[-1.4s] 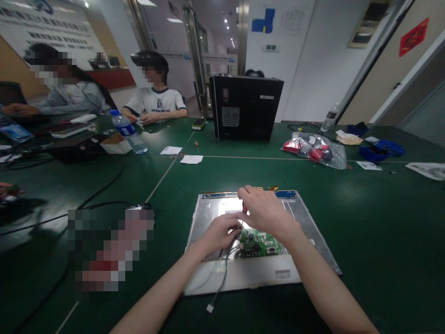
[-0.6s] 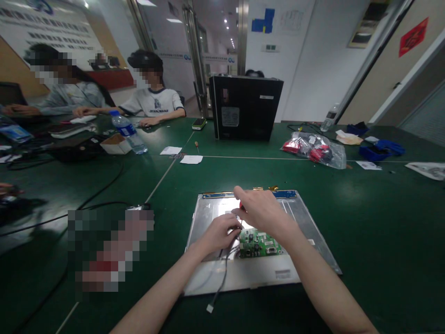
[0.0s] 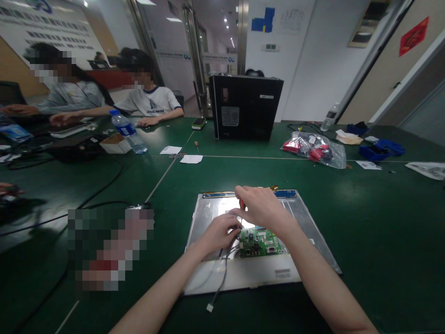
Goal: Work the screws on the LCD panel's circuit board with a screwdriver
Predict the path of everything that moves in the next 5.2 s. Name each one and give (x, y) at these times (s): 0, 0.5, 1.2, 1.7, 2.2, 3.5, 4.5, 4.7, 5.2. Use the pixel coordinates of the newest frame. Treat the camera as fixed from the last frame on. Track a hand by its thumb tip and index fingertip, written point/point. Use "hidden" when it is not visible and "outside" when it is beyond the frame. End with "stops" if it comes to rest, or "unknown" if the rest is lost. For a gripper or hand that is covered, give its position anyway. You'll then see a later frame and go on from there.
right hand: (234, 210)/(239, 201) (235, 209)/(240, 204) (241, 210)/(236, 204) (243, 212)/(236, 205) (242, 214)/(233, 207) (239, 210)/(240, 202) (235, 214)/(237, 205) (234, 209)/(239, 203) (237, 206)/(241, 202)

